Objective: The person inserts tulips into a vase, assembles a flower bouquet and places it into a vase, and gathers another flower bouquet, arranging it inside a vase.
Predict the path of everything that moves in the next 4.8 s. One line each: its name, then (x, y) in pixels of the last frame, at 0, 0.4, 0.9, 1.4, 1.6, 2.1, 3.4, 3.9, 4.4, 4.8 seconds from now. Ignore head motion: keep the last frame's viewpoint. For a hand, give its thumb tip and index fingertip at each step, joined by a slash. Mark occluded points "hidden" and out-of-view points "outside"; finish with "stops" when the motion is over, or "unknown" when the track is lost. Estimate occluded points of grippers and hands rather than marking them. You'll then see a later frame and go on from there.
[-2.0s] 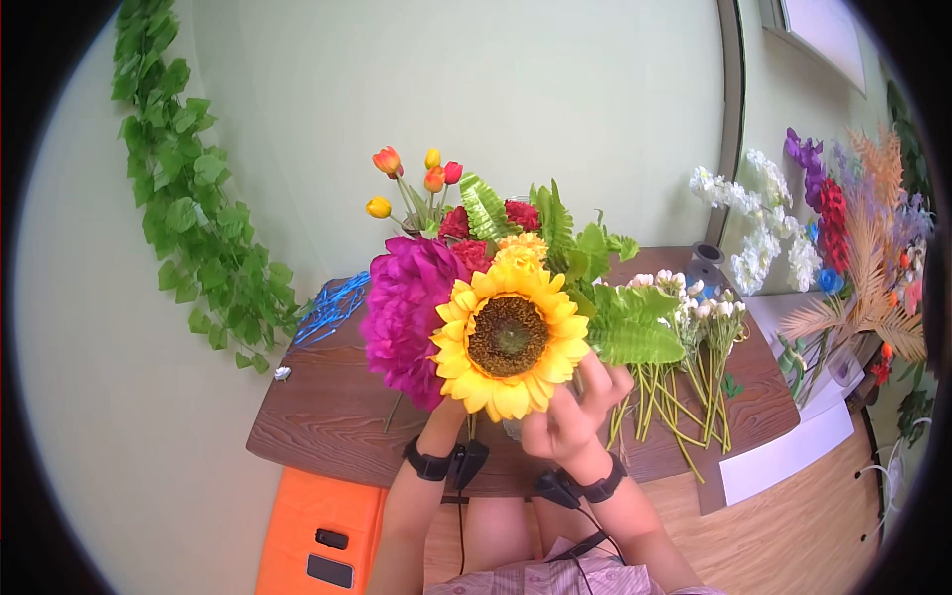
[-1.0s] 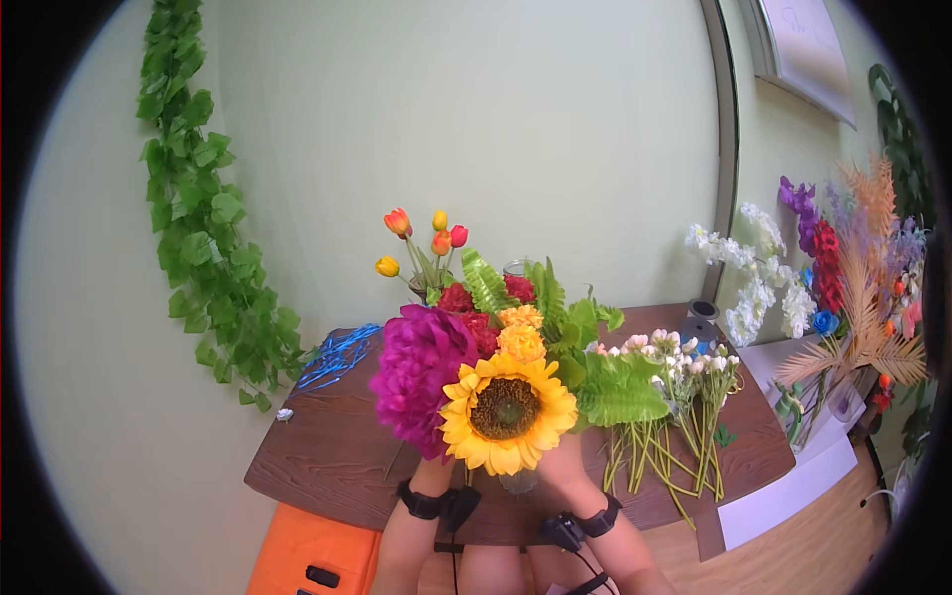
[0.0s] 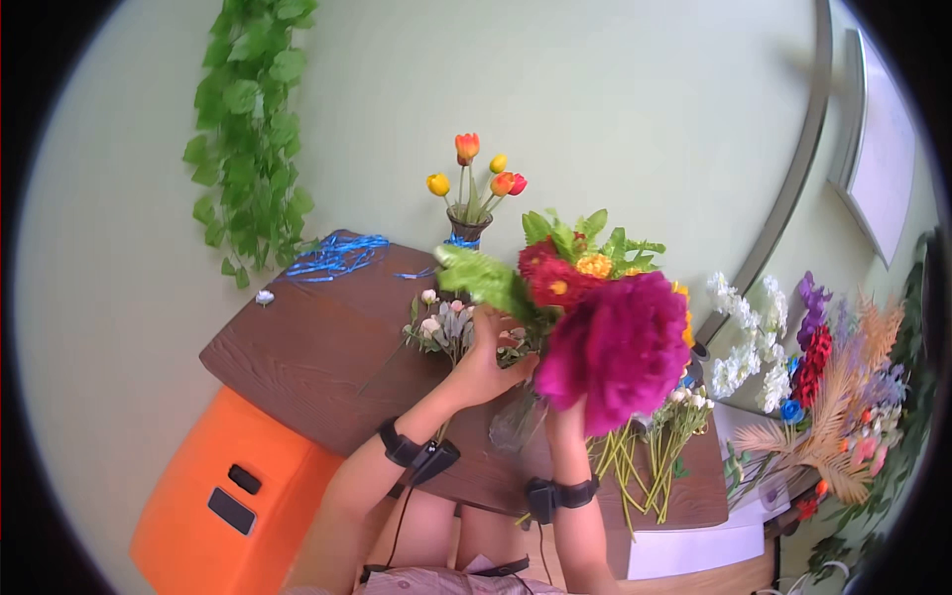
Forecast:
sunflower and magenta peony bouquet: (588, 315) (595, 321) (590, 322) (560, 318) (556, 315) (536, 300) (315, 180) (320, 177) (317, 178) (323, 172)
slim clear glass vase: (516, 421) (516, 421) (516, 421) (516, 421) (510, 427) (503, 424) (327, 280) (330, 274) stops
left hand: (533, 362)/(513, 306) (542, 357)/(534, 348) (542, 366)/(541, 343) (522, 388)/(524, 354) (525, 406)/(522, 375) (518, 395)/(501, 388) (329, 255)/(316, 253) (332, 249)/(318, 247) (327, 261)/(307, 252) (335, 342)/(341, 335)
right hand: (546, 383)/(558, 357) (533, 392)/(540, 367) (519, 394)/(525, 375) (504, 395)/(519, 371) (524, 411)/(540, 387) (555, 440)/(575, 415) (626, 462)/(624, 453) (633, 471)/(633, 464) (659, 449)/(656, 441) (643, 331)/(639, 322)

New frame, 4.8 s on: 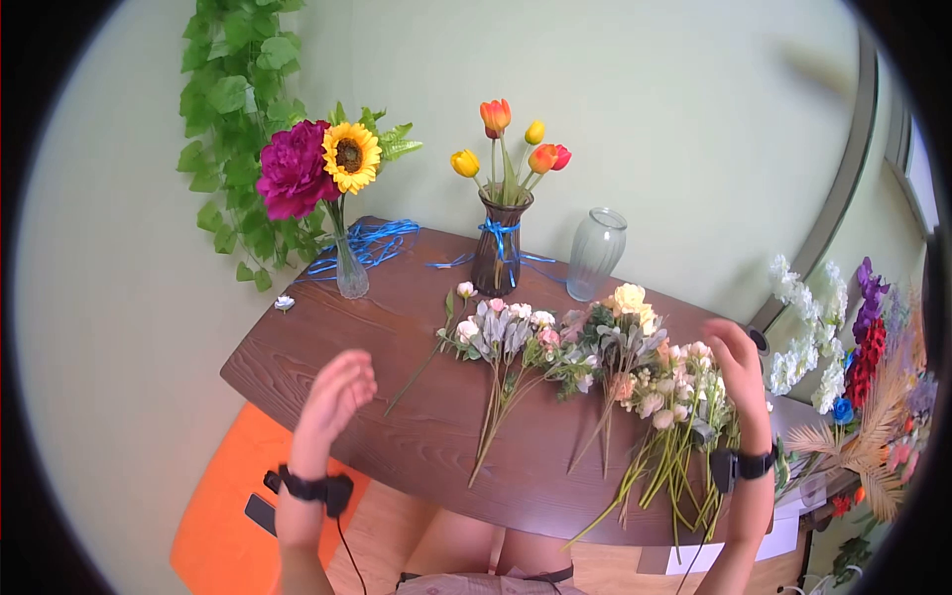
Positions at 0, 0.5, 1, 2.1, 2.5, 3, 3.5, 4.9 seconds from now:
peach and cream flower bunch: (625, 333) (625, 333) (625, 333) (619, 332) (639, 329) (714, 336) (652, 328) (704, 324)
pink and white flower bunch: (509, 345) (509, 345) (509, 345) (509, 345) (509, 345) (519, 352) (513, 359) (436, 342)
left hand: (355, 366)/(362, 355) (342, 418)/(348, 410) (337, 413)/(343, 407) (442, 400)/(451, 390) (487, 383)/(492, 391) (485, 386)/(482, 389) (486, 404)/(480, 390) (400, 382)/(380, 363)
right hand: (714, 340)/(708, 327) (639, 257)/(637, 229) (621, 235)/(620, 219) (599, 418)/(594, 425) (622, 408)/(622, 416) (642, 431)/(651, 436) (633, 455)/(641, 462) (697, 412)/(686, 413)

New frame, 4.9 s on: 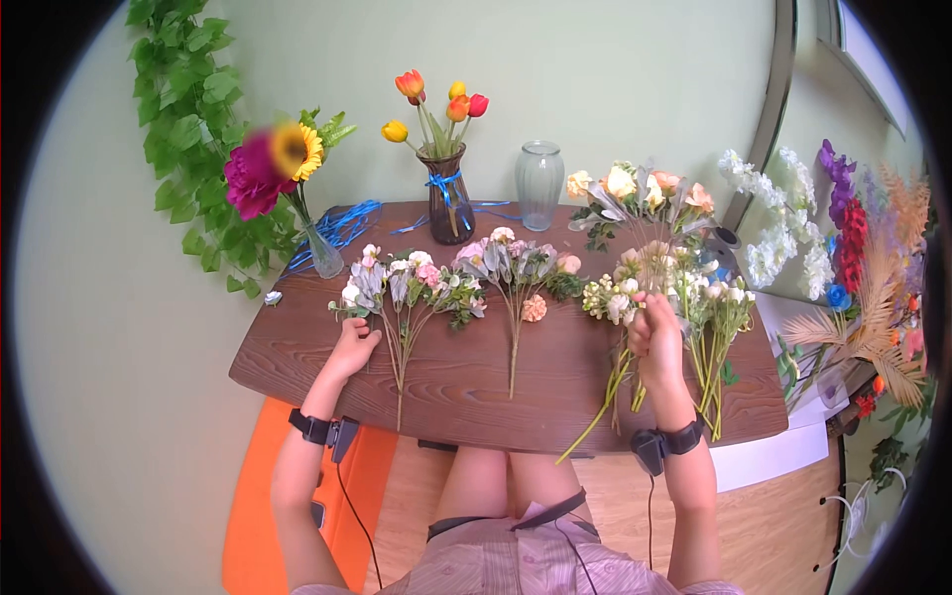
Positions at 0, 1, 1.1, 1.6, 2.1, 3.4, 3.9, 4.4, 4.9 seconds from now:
peach and cream flower bunch: (643, 216) (553, 243) stops
small white berry sprig: (604, 299) (604, 299) (604, 299) (604, 299) (604, 299) (604, 299) (606, 288) (567, 251) (509, 270)
pale ranunculus stems: hidden (649, 291) (649, 291) (651, 292) (681, 249) (645, 267) stops
left hand: (378, 332)/(360, 322) (529, 303)/(537, 292) (538, 298)/(546, 288) (533, 293)/(538, 289) (525, 297)/(531, 293) (521, 297)/(522, 295) (520, 301)/(524, 296) (535, 300)/(560, 297) (497, 285)/(534, 281)
right hand: (652, 297)/(639, 299) (643, 320)/(637, 315) (655, 326)/(658, 322) (646, 349)/(651, 356) (698, 302)/(688, 310) (646, 314)/(660, 294) (621, 312)/(625, 326) (589, 285)/(584, 298) (533, 317)/(530, 330)

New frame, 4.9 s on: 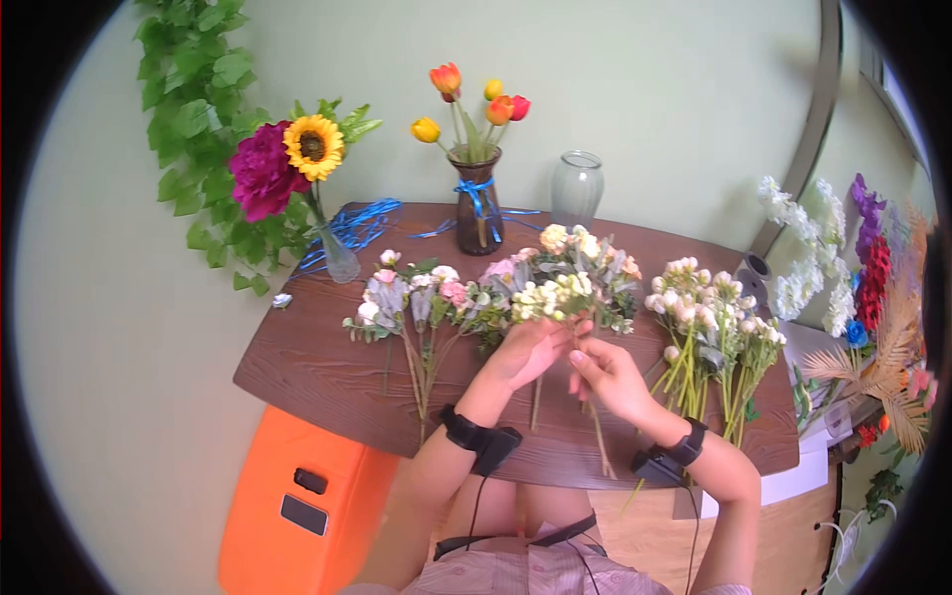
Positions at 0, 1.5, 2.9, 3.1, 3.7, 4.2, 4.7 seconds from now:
small white berry sprig: (553, 302) (532, 292) (520, 265) (520, 265) (519, 267) (518, 265) (544, 261)
pale ranunculus stems: (687, 305) (687, 305) (687, 305) (687, 305) (687, 305) (686, 305) (707, 245)
left hand: (542, 320)/(577, 314) (562, 316)/(583, 329) (538, 301)/(559, 306) (536, 300)/(556, 304) (534, 299)/(555, 303) (535, 300)/(555, 303) (540, 302)/(563, 301)
right hand: (576, 355)/(572, 368) (568, 347)/(551, 354) (603, 367)/(600, 347) (644, 364)/(640, 351) (705, 349)/(698, 351) (680, 347)/(687, 360) (708, 324)/(706, 336)

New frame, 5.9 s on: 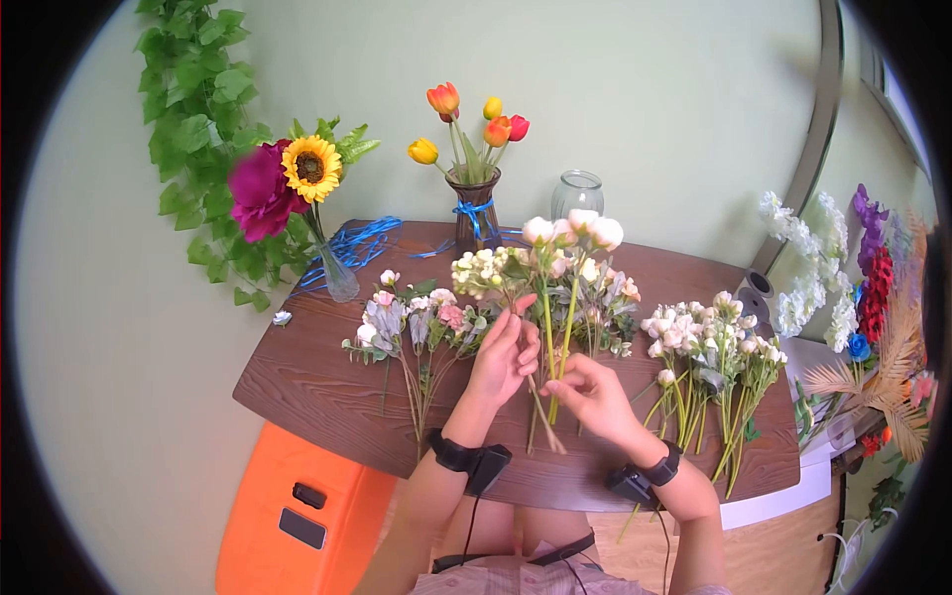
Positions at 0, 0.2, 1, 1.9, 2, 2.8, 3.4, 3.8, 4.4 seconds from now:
small white berry sprig: (491, 277) (477, 278) (509, 283) (565, 270) (594, 277) (633, 316) stops
pale ranunculus stems: (570, 256) (553, 260) (568, 293) (585, 227) (602, 211) (688, 199) (636, 273) (655, 296) (673, 328)
left hand: (513, 318)/(531, 300) (507, 317)/(519, 297) (534, 331)/(549, 322) (586, 312)/(594, 314) (609, 320)/(613, 322) (627, 353)/(627, 343) (593, 364)/(599, 359) (619, 416)/(611, 427) (627, 367)/(628, 377)
right hand: (555, 383)/(557, 380) (545, 390)/(554, 386) (542, 399)/(548, 400) (623, 334)/(618, 336) (638, 329)/(629, 324) (669, 304)/(654, 296) (628, 351)/(622, 338) (649, 368)/(643, 359) (664, 380)/(674, 363)

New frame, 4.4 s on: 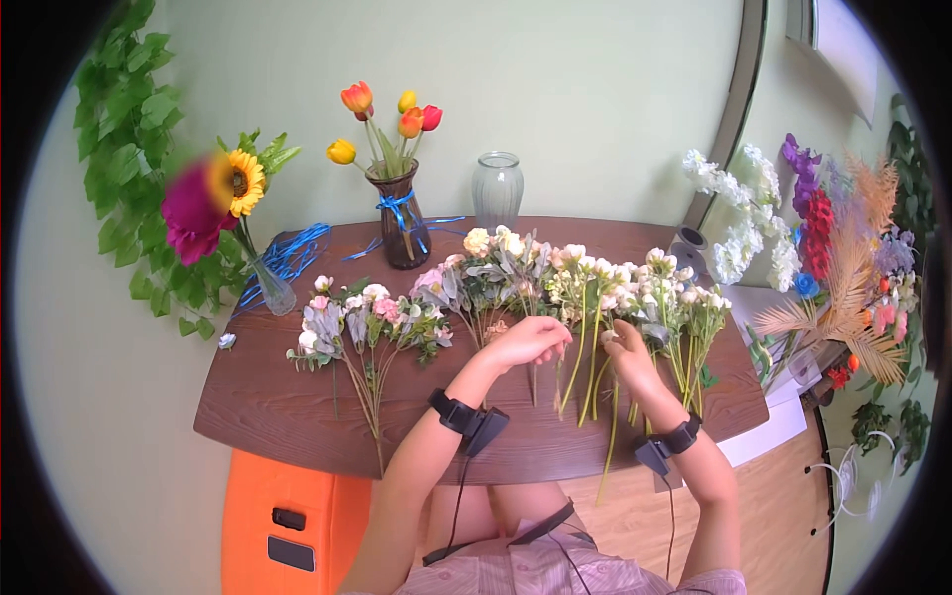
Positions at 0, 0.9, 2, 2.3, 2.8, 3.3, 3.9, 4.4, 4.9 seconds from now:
leafy white flower bunch: (663, 295) (667, 290) (597, 270) (589, 266) (554, 244) (558, 243) (554, 247) stops
left hand: (566, 332)/(569, 342) (598, 350)/(598, 359) (622, 344)/(623, 343) (617, 339)/(617, 331) (586, 309)/(582, 303) (585, 307)/(578, 301) (579, 312)/(572, 308) stops
right hand: (607, 340)/(614, 323) (675, 345)/(674, 352) (616, 362)/(601, 365) (608, 364)/(595, 371) (612, 375)/(600, 371) (637, 376)/(648, 374) (630, 372)/(634, 363) (651, 366)/(643, 361) (648, 356)/(645, 341)

